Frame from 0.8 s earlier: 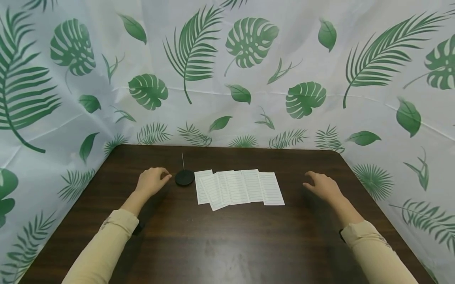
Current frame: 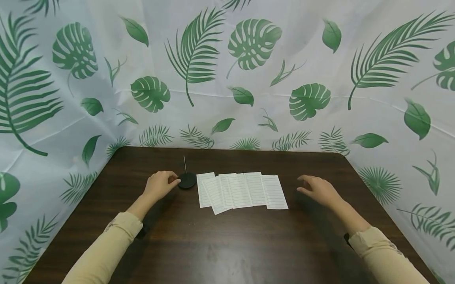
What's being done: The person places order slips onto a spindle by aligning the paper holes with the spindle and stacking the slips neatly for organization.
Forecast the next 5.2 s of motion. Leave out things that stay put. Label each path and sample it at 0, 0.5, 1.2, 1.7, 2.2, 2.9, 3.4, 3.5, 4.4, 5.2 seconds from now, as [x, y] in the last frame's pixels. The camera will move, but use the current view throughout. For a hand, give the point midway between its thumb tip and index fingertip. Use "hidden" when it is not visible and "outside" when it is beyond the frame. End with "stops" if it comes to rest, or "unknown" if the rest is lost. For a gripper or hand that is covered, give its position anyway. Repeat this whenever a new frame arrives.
white lined order slip: [274, 192] [274, 192] [274, 192] [274, 192] [274, 192] [275, 192] [274, 192] [274, 192] [274, 188] [282, 180]
left hand: [186, 179] [186, 181] [195, 176] stops
right hand: [305, 184] [295, 190] [287, 191] [283, 190] [279, 187] [283, 190] [283, 190] [282, 190] [283, 189] [294, 178]

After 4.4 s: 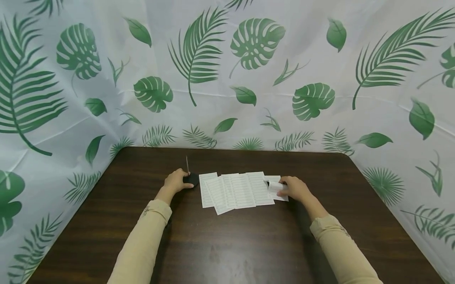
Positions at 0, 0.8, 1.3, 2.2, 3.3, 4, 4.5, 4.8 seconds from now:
white lined order slip: [277, 188] [285, 181] [289, 177] [283, 170] [266, 167] [254, 169] [244, 173] [235, 177]
right hand: [286, 189] [297, 179] [301, 189] [295, 182] [279, 177] [268, 180] [258, 184] [249, 187]

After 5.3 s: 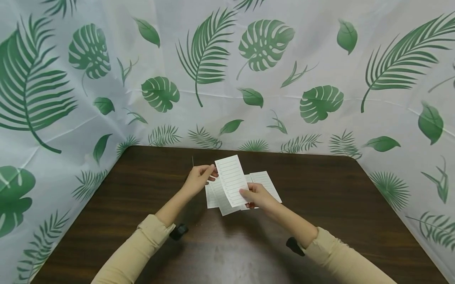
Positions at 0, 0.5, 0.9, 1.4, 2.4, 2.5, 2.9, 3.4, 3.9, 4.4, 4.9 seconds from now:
white lined order slip: [232, 181] [230, 182] [224, 177] [213, 169] [202, 162] [202, 162] [202, 164] [202, 166] [201, 166] [200, 166] [200, 173]
left hand: [224, 169] [226, 170] [221, 162] [211, 156] [200, 149] [200, 149] [201, 151] [200, 154] [200, 153] [199, 153] [198, 160]
right hand: [247, 191] [244, 193] [243, 194] [232, 186] [220, 176] [220, 177] [220, 177] [220, 179] [220, 179] [218, 181] [219, 188]

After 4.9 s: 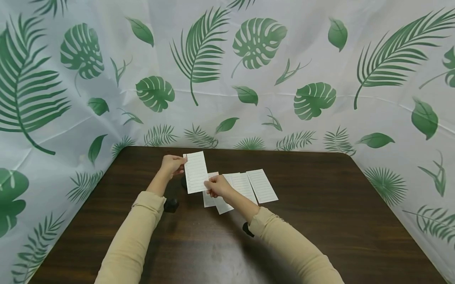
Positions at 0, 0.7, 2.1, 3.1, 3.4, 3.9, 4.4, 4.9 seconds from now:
white lined order slip: [196, 172] [195, 182] [197, 188] stops
white lined order slip: [223, 204] [223, 204] [223, 204] [226, 199] [226, 196] [229, 195] [232, 195] [227, 193]
white lined order slip: [209, 198] [209, 198] [209, 198] [212, 188] [212, 187] [216, 188] [217, 191] [221, 193]
white lined order slip: [244, 186] [244, 186] [244, 186] [244, 186] [244, 181] [245, 182] [249, 191] [254, 190]
left hand: [194, 159] [195, 169] [195, 174] stops
right hand: [215, 186] [213, 198] [220, 202] [224, 191] [225, 194] [231, 194] [234, 196] [231, 193]

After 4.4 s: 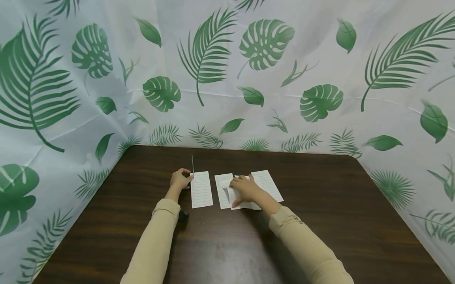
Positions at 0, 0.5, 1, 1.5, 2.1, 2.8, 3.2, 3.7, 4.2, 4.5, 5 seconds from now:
white lined order slip: [239, 195] [234, 193] [228, 184] [229, 174] [229, 179] [233, 175] [235, 172] [236, 171] [230, 174] [223, 170] [225, 167]
white lined order slip: [255, 192] [259, 191] [264, 191] [270, 190] stops
left hand: [199, 174] [199, 174] [199, 174] [199, 174] [199, 174] [199, 173] [192, 171] [211, 175] [236, 173] [236, 169] [230, 174]
right hand: [238, 197] [236, 193] [233, 180] [237, 175] [247, 179] [248, 175] [251, 173] [252, 170] [244, 172] [239, 173] [236, 175]

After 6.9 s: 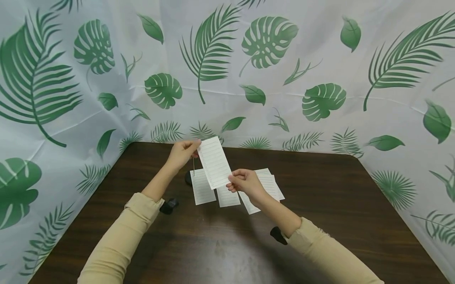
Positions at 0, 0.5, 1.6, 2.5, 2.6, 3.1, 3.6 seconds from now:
white lined order slip: [215, 163] [209, 159] [202, 162] stops
left hand: [208, 145] [205, 147] [199, 149] [200, 149] [200, 149] [200, 150] [199, 153]
right hand: [236, 177] [228, 174] [220, 176] [220, 175] [220, 175] [219, 177] [220, 180]

